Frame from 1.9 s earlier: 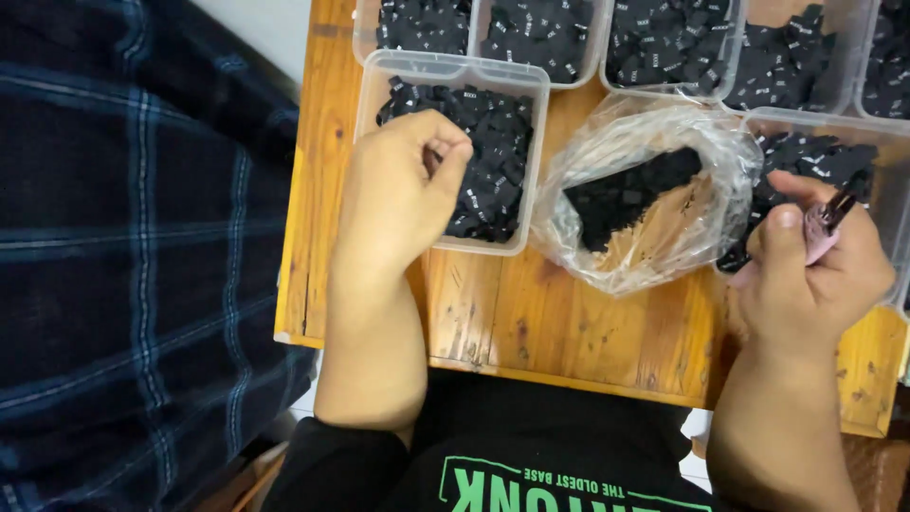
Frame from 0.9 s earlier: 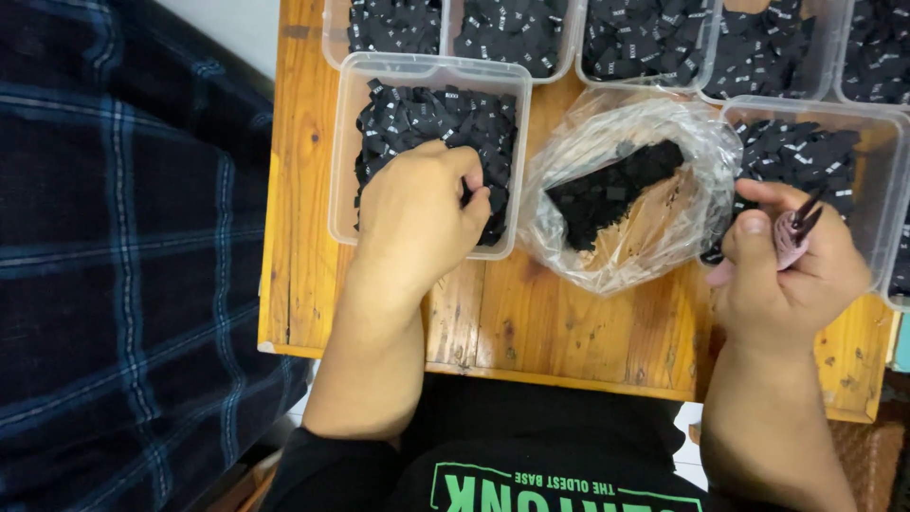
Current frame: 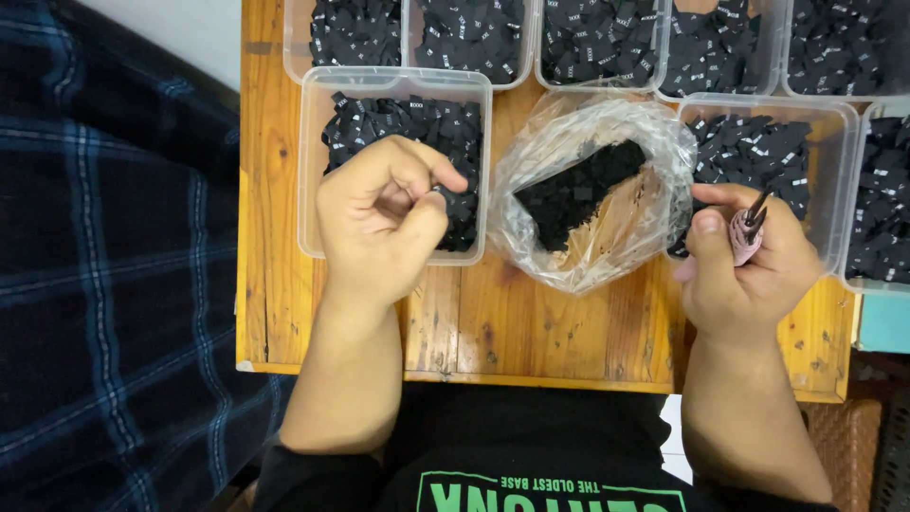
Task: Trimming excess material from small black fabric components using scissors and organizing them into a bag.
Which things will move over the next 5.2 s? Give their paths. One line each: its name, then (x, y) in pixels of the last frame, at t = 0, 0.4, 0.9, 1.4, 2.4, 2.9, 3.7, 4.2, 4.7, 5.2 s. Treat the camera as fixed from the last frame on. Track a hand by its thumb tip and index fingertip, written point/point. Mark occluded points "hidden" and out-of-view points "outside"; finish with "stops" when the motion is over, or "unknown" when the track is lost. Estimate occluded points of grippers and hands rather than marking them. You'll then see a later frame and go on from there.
pink-handled thread snips: (746, 229) (734, 231) (723, 237) (662, 264) (633, 259) (630, 255) (631, 257) (632, 256) (640, 257) (642, 257)
small black fabric label: (475, 207) (526, 211) (548, 220) (599, 219) (587, 223) (587, 226) (587, 226) (590, 227) (585, 225) (573, 219)
left hand: (432, 196)/(418, 215) (528, 227)/(527, 216) (542, 237)/(538, 199) (593, 235)/(603, 204) (583, 230)/(592, 215) (582, 228)/(589, 226) (585, 228)/(588, 229) (585, 231)/(592, 229) (585, 233)/(592, 215) (574, 224)/(576, 211)
right hand: (709, 208)/(702, 191) (701, 211)/(690, 198) (687, 219)/(678, 207) (677, 278)/(633, 256) (629, 276)/(610, 251) (623, 270)/(609, 246) (625, 269)/(607, 249) (625, 271)/(609, 253) (632, 269)/(614, 251) (636, 272)/(618, 239)

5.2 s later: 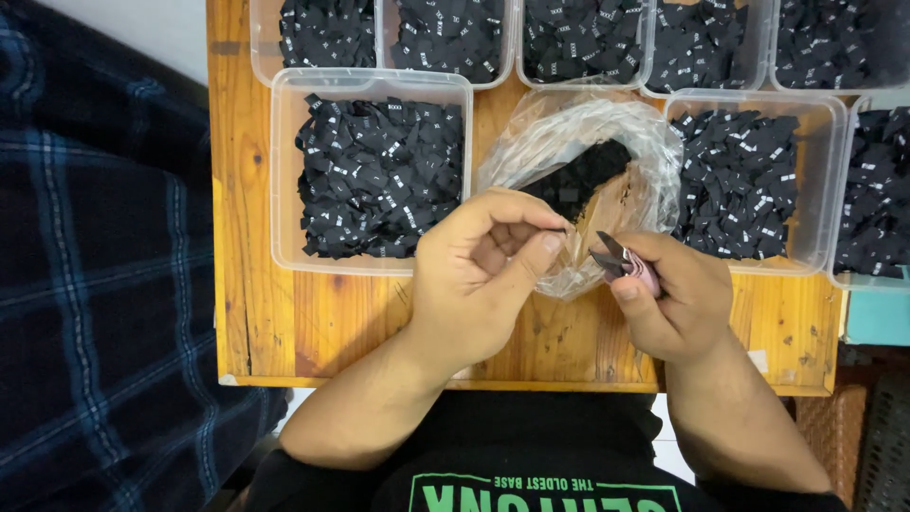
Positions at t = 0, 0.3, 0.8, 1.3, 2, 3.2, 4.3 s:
pink-handled thread snips: (630, 263) (631, 258) (630, 258) (631, 263) (653, 268) (654, 270) (644, 271)
small black fabric label: (556, 232) (553, 227) (561, 234) (579, 246) (609, 260) stops
left hand: (557, 238)/(559, 224) (548, 232)/(554, 203) (560, 243)/(546, 236) (577, 253)/(578, 237) (602, 268)/(601, 256) (604, 269)/(617, 251) (601, 267)/(607, 249)
right hand: (623, 280)/(605, 244) (623, 279)/(610, 238) (625, 278)/(609, 244) (620, 281)/(613, 246) (616, 259)/(622, 250) (620, 257)/(626, 253) (612, 284)/(620, 248)

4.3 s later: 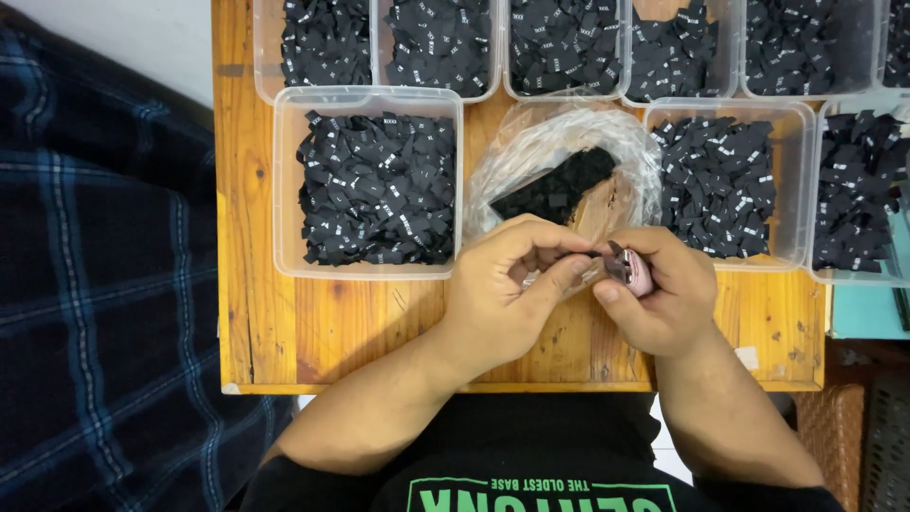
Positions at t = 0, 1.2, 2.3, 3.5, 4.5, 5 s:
pink-handled thread snips: (630, 267) (638, 274) (639, 270) (635, 266) (611, 261) (610, 261)
small black fabric label: (593, 255) (596, 261) (578, 254) (576, 248) stops
left hand: (587, 262)/(591, 245) (596, 261)/(595, 249) (573, 249)/(582, 240) (571, 247)/(583, 238) (571, 254)/(578, 241) (567, 247)/(573, 241)
right hand: (600, 281)/(607, 247) (602, 260)/(607, 257) (618, 282)/(607, 250) (620, 279)/(600, 247) (597, 268)/(590, 252) (597, 265)/(589, 257)

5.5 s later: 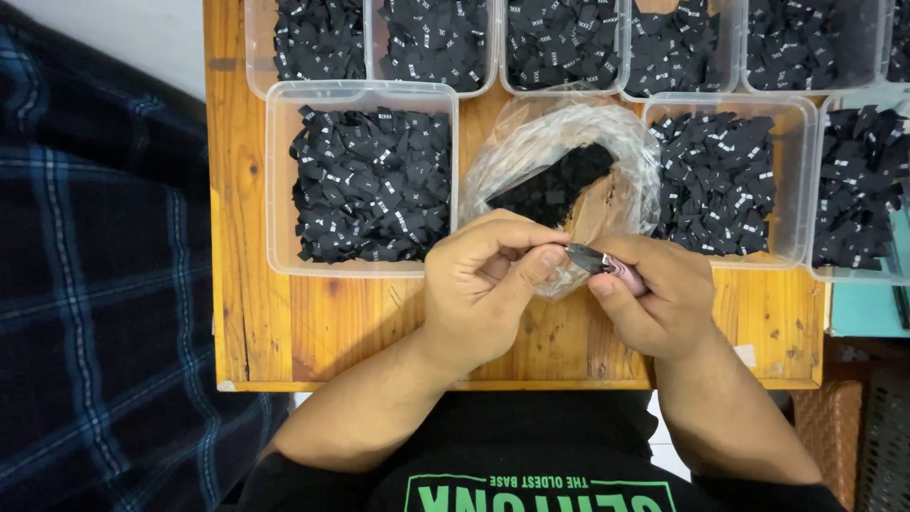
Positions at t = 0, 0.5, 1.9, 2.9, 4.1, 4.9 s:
left hand: (558, 243)/(566, 237) (561, 250)/(566, 237) (560, 247)/(564, 243) (563, 248)/(564, 248) (562, 250)/(563, 247) (564, 256)/(576, 261)

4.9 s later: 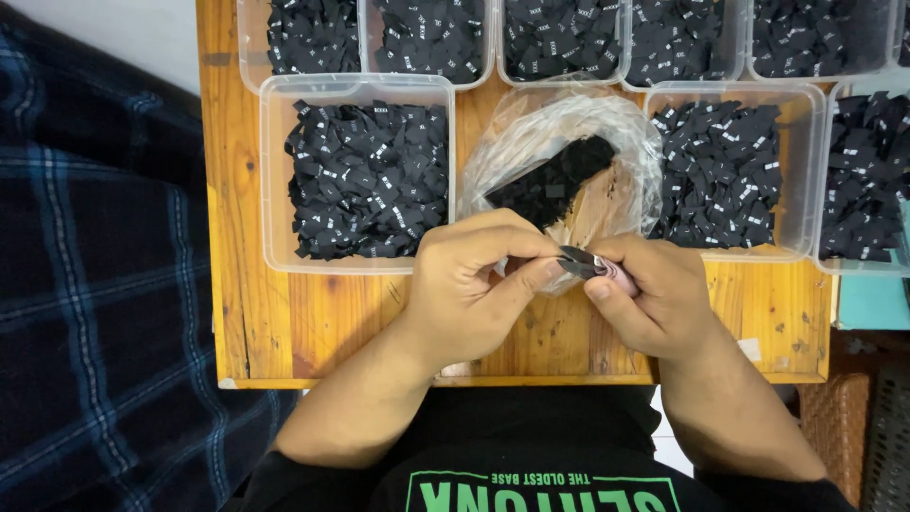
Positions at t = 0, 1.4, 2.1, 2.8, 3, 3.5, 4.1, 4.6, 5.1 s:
left hand: (561, 251)/(573, 255) (559, 252)/(571, 264) (557, 253)/(568, 260) (554, 252)/(561, 269) (554, 255)/(561, 270) (555, 259)/(565, 271) (553, 260)/(558, 274) (545, 255)/(552, 262) (545, 257)/(549, 257)

